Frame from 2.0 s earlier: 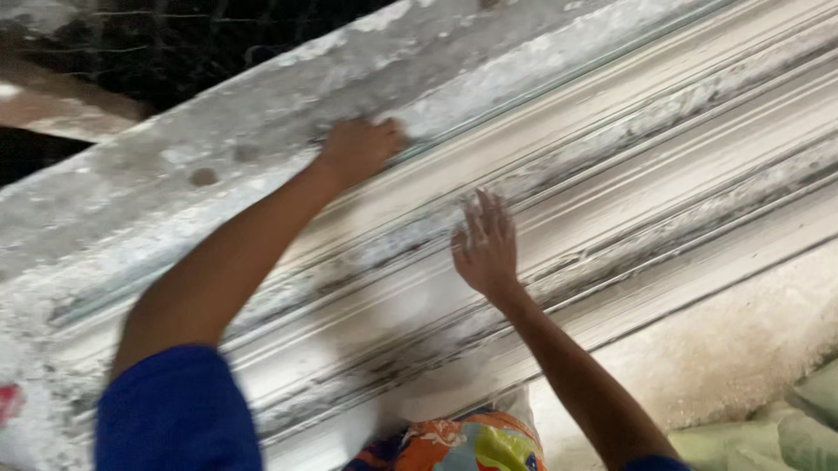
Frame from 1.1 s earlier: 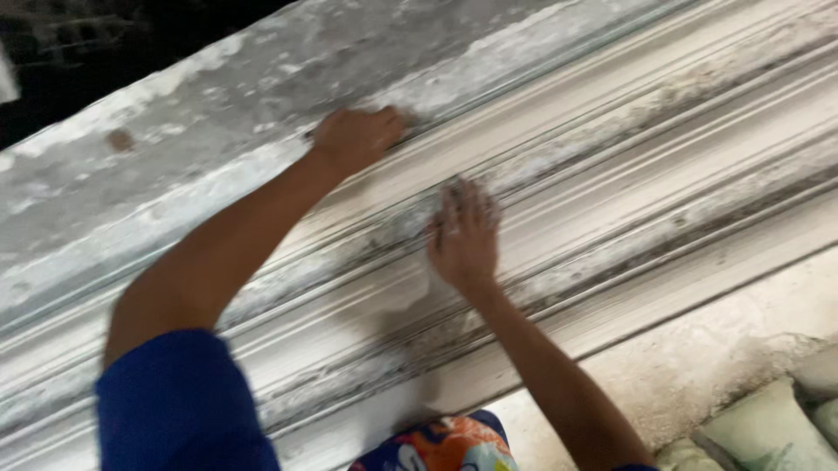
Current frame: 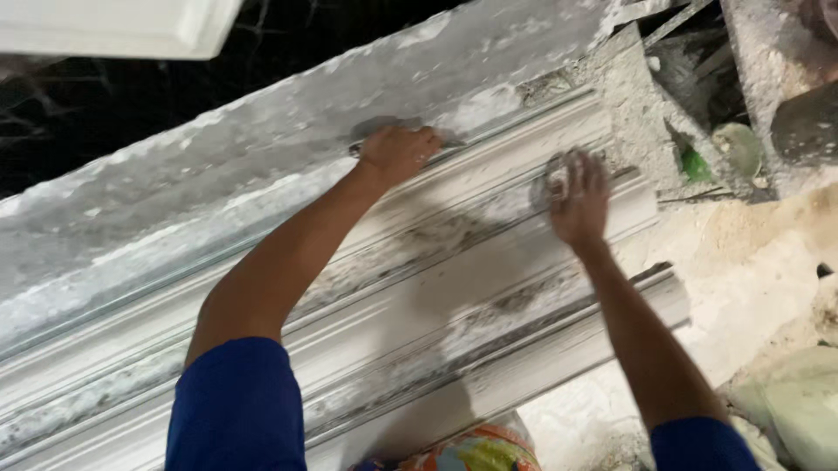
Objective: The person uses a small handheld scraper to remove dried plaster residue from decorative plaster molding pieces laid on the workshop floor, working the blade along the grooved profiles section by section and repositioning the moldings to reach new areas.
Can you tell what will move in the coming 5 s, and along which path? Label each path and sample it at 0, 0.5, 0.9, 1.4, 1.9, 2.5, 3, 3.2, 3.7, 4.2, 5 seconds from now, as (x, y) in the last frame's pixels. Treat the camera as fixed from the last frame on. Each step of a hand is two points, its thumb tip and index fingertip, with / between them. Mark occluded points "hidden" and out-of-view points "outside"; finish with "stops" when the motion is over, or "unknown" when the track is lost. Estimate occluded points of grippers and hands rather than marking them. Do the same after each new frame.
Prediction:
small metal scraper: (445, 140) (579, 89) (335, 286) outside outside outside outside outside outside outside outside
left hand: (430, 151)/(441, 138) (568, 93)/(558, 93) (356, 314)/(343, 304) outside outside outside outside outside outside outside outside
right hand: (551, 176)/(564, 150) (539, 186)/(551, 158) (511, 187)/(516, 163) (152, 449)/(164, 430) outside outside outside outside outside outside/(19, 411) outside/(64, 423)

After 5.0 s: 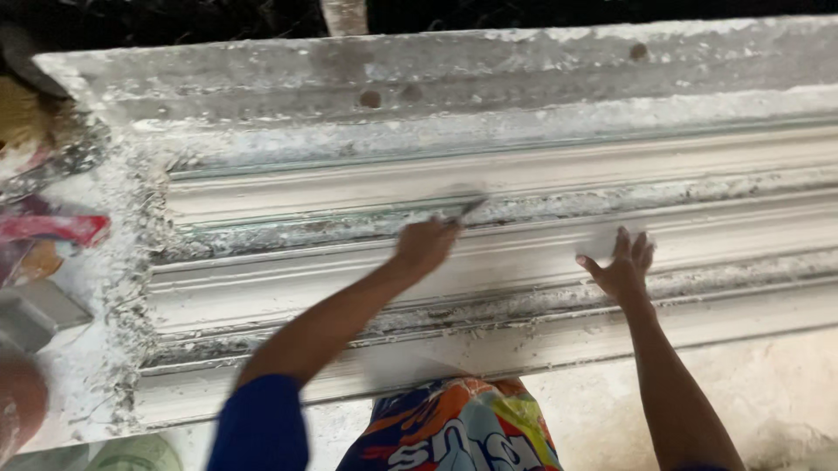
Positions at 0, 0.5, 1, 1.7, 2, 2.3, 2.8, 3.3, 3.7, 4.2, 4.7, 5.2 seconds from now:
small metal scraper: (465, 211) (545, 198) (708, 179) (819, 179) (743, 184) (806, 172) (805, 170) (807, 171) (803, 176) (809, 168) outside outside
long plaster molding with green edges: (576, 170) (576, 170) (576, 170) (576, 170) (576, 170) (576, 170) (576, 170) (576, 170) (748, 152) (750, 147) (725, 152) (725, 152)
left hand: (456, 234)/(461, 226) (525, 225)/(533, 213) (696, 198)/(695, 191) (807, 196)/(803, 189) (732, 201)/(733, 196) (787, 191)/(781, 190) (799, 187)/(791, 181) (807, 196)/(802, 185) (801, 199)/(799, 189) (805, 187)/(806, 178) (821, 185)/(832, 174) outside
right hand: (573, 256)/(622, 221) (591, 261)/(648, 233) (735, 285)/(749, 266) outside outside outside outside outside outside outside outside outside

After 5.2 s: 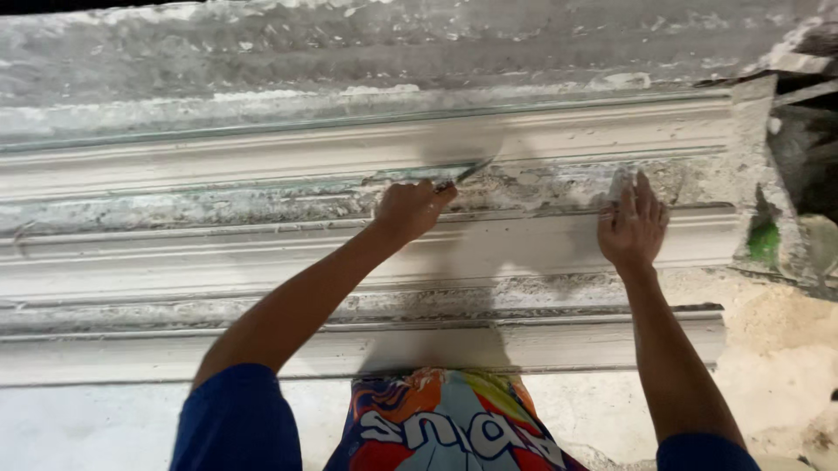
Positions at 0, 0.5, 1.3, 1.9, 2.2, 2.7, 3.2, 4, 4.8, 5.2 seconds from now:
small metal scraper: (467, 173) (479, 171) (490, 175) (608, 172) (687, 179) (694, 161) (439, 263) (216, 391) outside outside
long plaster molding with green edges: (249, 161) (249, 161) (249, 161) (249, 161) (249, 161) (249, 161) (223, 156) (83, 184) stops
left hand: (430, 197)/(442, 188) (460, 194)/(474, 183) (467, 194)/(479, 189) (593, 196)/(600, 182) (680, 195)/(677, 186) (659, 195)/(684, 167) (447, 294)/(428, 275) (236, 414)/(219, 402) (5, 441)/(18, 446) outside
right hand: (608, 198)/(627, 172) (607, 200)/(626, 165) (613, 200)/(630, 168) (619, 203)/(650, 172) (684, 216)/(718, 199) (724, 165)/(745, 141) (701, 131)/(695, 139) (274, 307)/(283, 300) outside/(8, 377) outside

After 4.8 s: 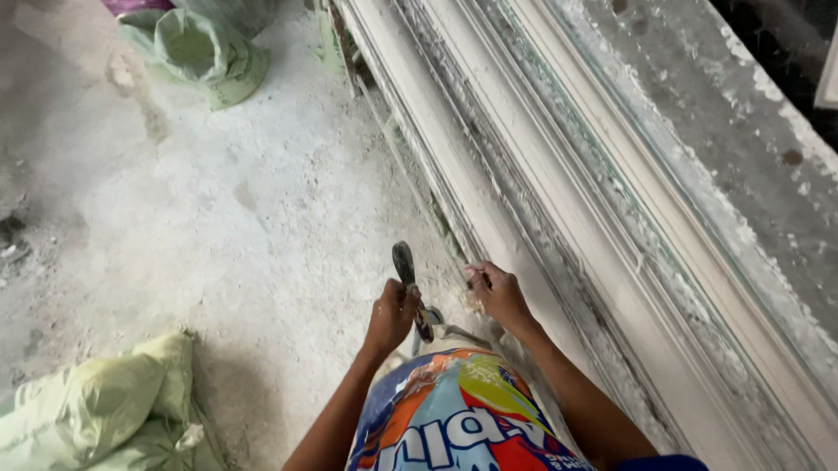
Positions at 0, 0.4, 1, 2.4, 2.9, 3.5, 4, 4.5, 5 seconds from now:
small metal scraper: (406, 272) (464, 158) (539, 45) (542, 38) (537, 20) (525, 18) (574, 86) (538, 42) (549, 70)
left hand: (415, 291)/(403, 296) (468, 171)/(463, 180) (517, 30)/(531, 8) (480, 16)/outside (476, 22)/outside (502, 16)/(513, 14) (555, 78)/(568, 79) (520, 15)/(536, 27) (526, 48)/(534, 59)
right hand: (470, 273)/(467, 267) (459, 195)/(474, 165) (534, 54)/(547, 46) (542, 29)/(547, 56) (532, 8)/(535, 36) (536, 97)/(540, 91) (587, 203)/(616, 210) (573, 215)/(600, 218) (577, 206)/(604, 210)

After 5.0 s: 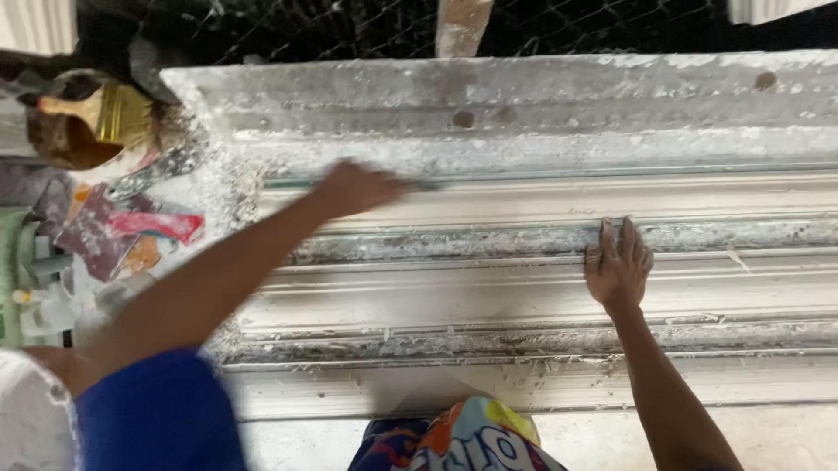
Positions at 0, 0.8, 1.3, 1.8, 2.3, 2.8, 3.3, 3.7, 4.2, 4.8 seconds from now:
small metal scraper: (419, 186) (402, 172) (540, 166) (530, 176) (570, 178) (459, 167) (632, 170) (684, 172) (615, 177) (615, 155)
left hand: (382, 200)/(392, 190) (388, 182)/(395, 182) (517, 177)/(521, 171) (514, 176)/(501, 178) (553, 191)/(560, 179) (447, 173)/(447, 158) (618, 171)/(626, 161) (642, 177)/(651, 165) (588, 189)/(605, 168) (610, 163)/(607, 147)
right hand: (590, 245)/(603, 219) (593, 245)/(603, 217) (609, 245)/(615, 220) (625, 257)/(641, 229) (619, 257)/(634, 225) (608, 255)/(625, 226) (723, 237)/(744, 214) (784, 241)/(801, 215) (787, 243)/(805, 213) (793, 237)/(809, 209)

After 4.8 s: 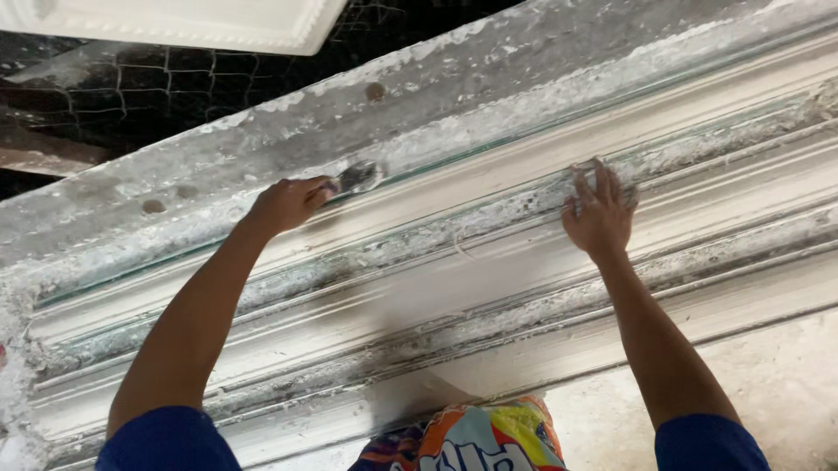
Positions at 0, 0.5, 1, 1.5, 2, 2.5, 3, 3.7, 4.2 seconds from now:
small metal scraper: (348, 181) (615, 87) (494, 151) (461, 162) (736, 65) (624, 77) (689, 78) (719, 62) (835, 11)
left hand: (338, 191)/(344, 174) (591, 105)/(596, 93) (479, 179)/(468, 162) (440, 179)/(458, 155) (740, 70)/(732, 68) (615, 87)/(603, 89) (666, 101)/(675, 76) (701, 80)/(693, 71) (813, 25)/(801, 19)
right hand: (569, 199)/(574, 167) (576, 199)/(588, 166) (710, 152)/(725, 117) (722, 149)/(735, 116) (732, 149)/(743, 119) (715, 148)/(731, 114) outside outside outside

